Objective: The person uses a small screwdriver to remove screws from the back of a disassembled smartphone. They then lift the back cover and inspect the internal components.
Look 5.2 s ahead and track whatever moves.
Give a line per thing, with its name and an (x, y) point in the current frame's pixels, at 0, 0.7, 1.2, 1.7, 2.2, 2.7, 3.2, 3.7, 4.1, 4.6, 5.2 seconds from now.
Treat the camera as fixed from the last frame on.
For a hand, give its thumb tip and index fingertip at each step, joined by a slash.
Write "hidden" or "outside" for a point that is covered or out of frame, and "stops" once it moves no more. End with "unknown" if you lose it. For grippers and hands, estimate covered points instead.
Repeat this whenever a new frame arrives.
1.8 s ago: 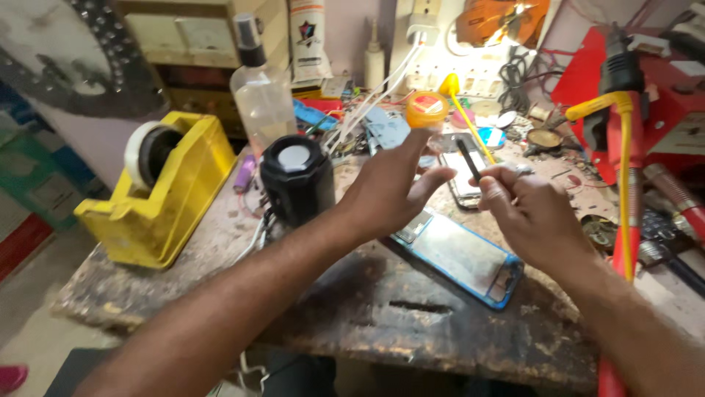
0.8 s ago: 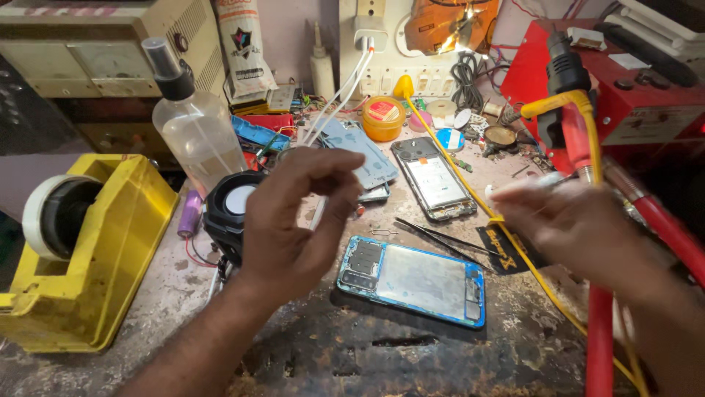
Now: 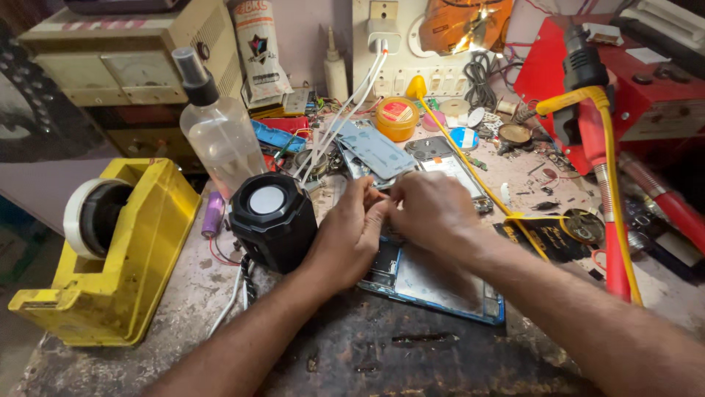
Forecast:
small orange and grey screwdriver: (383, 189) (439, 188) (430, 186) (452, 183) (519, 196) (516, 221) (509, 225) (503, 231) (502, 239) (500, 222) (480, 224)
blue smartphone with back removed: (427, 282) (427, 282) (427, 282) (434, 289) (432, 294) (412, 291) (407, 288) (408, 287) (408, 289) (400, 291) (396, 289)
left hand: (384, 207)/(374, 183) (445, 180)/(443, 148) (423, 171)/(423, 165) (405, 270)/(388, 206) (418, 356)/(422, 275) (441, 366)/(440, 288) (432, 355)/(437, 290) (434, 355)/(440, 289) (433, 357)/(441, 289) (457, 286)/(450, 271) (459, 269)/(454, 267)
right hand: (388, 207)/(397, 200) (447, 168)/(457, 147) (433, 200)/(431, 145) (450, 184)/(460, 143) (515, 222)/(546, 144) (509, 248)/(540, 184) (501, 251)/(535, 188) (486, 259)/(532, 196) (495, 261)/(527, 205) (487, 244)/(520, 187) (477, 248)/(503, 187)

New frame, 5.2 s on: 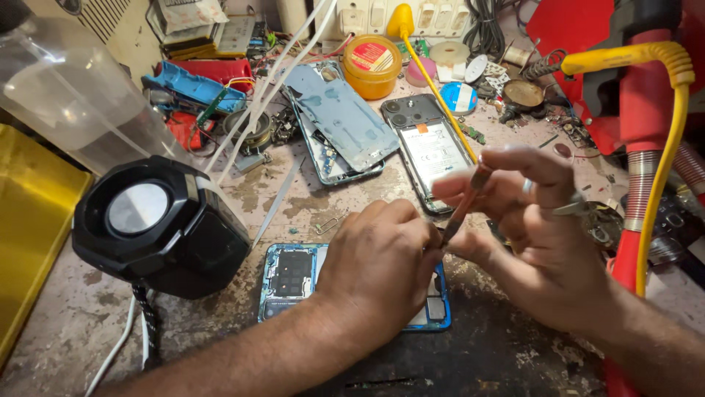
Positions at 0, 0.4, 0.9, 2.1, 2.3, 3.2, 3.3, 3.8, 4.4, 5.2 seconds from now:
small orange and grey screwdriver: (464, 206) (504, 172) (473, 213) (483, 195) (483, 197) (472, 184) (484, 173) (486, 166) (478, 178) (483, 190)
left hand: (434, 254)/(428, 251) (418, 243)/(412, 236) (402, 226)/(409, 217) (417, 249)/(417, 234) (418, 251)/(419, 237) (429, 226)/(420, 230) (416, 225)/(415, 229) (423, 236)/(420, 224) (386, 209)/(377, 206) (309, 206)/(332, 185)
right hand: (457, 233)/(497, 161) (496, 184)/(539, 117) (450, 248)/(439, 190) (483, 201)/(539, 149) (484, 200)/(538, 150) (464, 199)/(509, 139) (478, 182)/(528, 123) (474, 190)/(516, 116) (466, 204)/(511, 127) (479, 209)/(518, 140)

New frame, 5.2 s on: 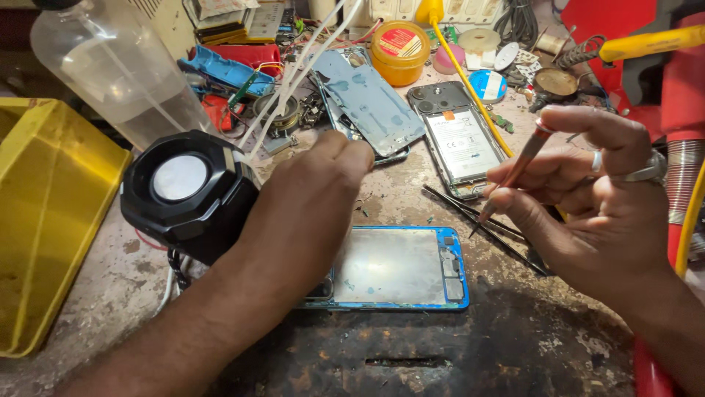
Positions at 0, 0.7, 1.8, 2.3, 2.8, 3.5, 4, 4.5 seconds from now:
small orange and grey screwdriver: (510, 179) (504, 182) (500, 183) (475, 192) (455, 191) (517, 211) (489, 217) (494, 194)
black tweezers: (483, 224) (483, 224) (483, 224) (483, 224) (483, 224) (483, 224) (483, 224) (470, 194)
left hand: (332, 190)/(356, 169) (339, 211)/(348, 207) (359, 194)/(353, 180) (428, 201)/(422, 210) (390, 163)/(384, 164) (388, 176)/(381, 180) (340, 199)/(351, 185) (338, 214)/(352, 192)
right hand: (505, 198)/(551, 127) (497, 201)/(542, 129) (492, 204)/(533, 127) (469, 211)/(470, 182) (453, 207)/(456, 199) (503, 224)/(531, 227) (492, 241)/(490, 217) (476, 209)/(482, 187)

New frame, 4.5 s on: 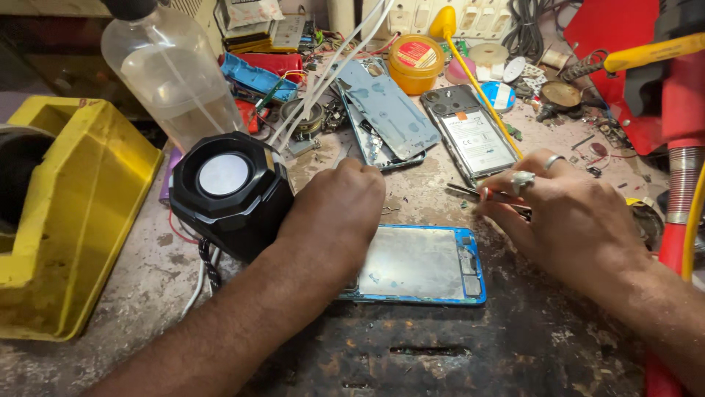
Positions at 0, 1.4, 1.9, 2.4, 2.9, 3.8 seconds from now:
small orange and grey screwdriver: (501, 200) (503, 373) (530, 319) (558, 261) (589, 200) (526, 209)
black tweezers: (485, 196) (501, 204) stops
left hand: (350, 217)/(363, 196) (363, 202)/(368, 198) (362, 194)/(365, 193) (427, 225)/(447, 214) outside outside
right hand: (484, 214)/(490, 193) (516, 355)/(533, 357) outside outside (570, 225)/(559, 205) (523, 208)/(563, 153)

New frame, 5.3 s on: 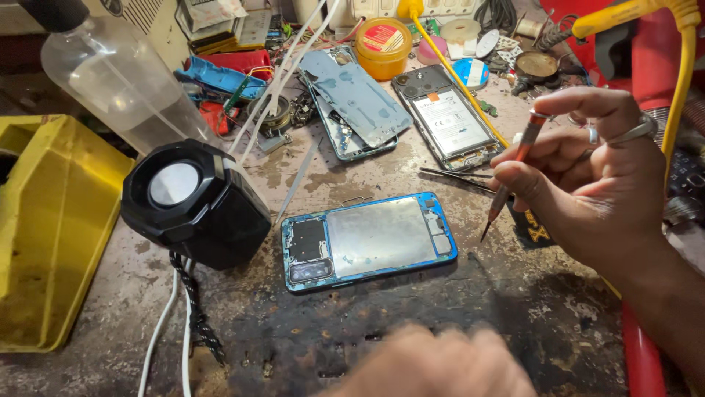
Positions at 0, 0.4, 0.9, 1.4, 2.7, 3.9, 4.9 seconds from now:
small orange and grey screwdriver: (512, 174) (509, 174) (506, 167) (504, 172) (488, 179) (501, 152) (503, 151)
left hand: (491, 377)/(468, 355) outside/(516, 374) (450, 274)/(423, 220) (451, 288)/(435, 219) (446, 240)/(443, 222) (443, 223)/(435, 218) (419, 255)/(424, 253)
right hand: (505, 172)/(543, 111) (503, 173)/(545, 111) (499, 175)/(557, 115) (501, 177)/(558, 124) (492, 185)/(532, 132) (496, 183)/(532, 98) (490, 168)/(538, 84)

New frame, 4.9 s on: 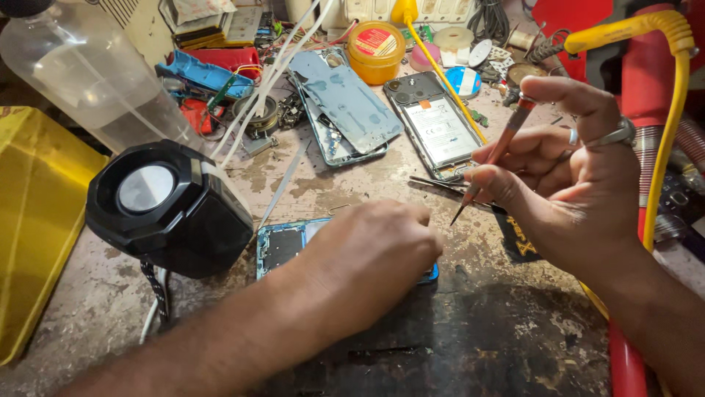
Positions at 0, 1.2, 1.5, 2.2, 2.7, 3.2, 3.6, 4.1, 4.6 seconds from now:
small orange and grey screwdriver: (492, 160) (469, 184) (460, 192) (468, 198) (476, 189) (466, 191) (473, 199) (478, 187) (478, 180)
blue smartphone with back removed: (347, 254) (347, 254) (347, 254) (350, 256) (355, 248) stops
left hand: (407, 262)/(411, 259) outside (431, 272)/(415, 262) (424, 303)/(404, 248) (433, 289)/(407, 207) (438, 289)/(426, 223) (442, 288)/(432, 225) (435, 247)/(436, 234) (440, 242)/(436, 232)
right hand: (480, 177)/(529, 95) (463, 205)/(497, 125) (457, 215)/(491, 140) (463, 226)/(503, 150) (473, 214)/(513, 138) (472, 218)/(497, 153) (468, 207)/(511, 147) (480, 192)/(513, 136) (471, 189)/(503, 126)

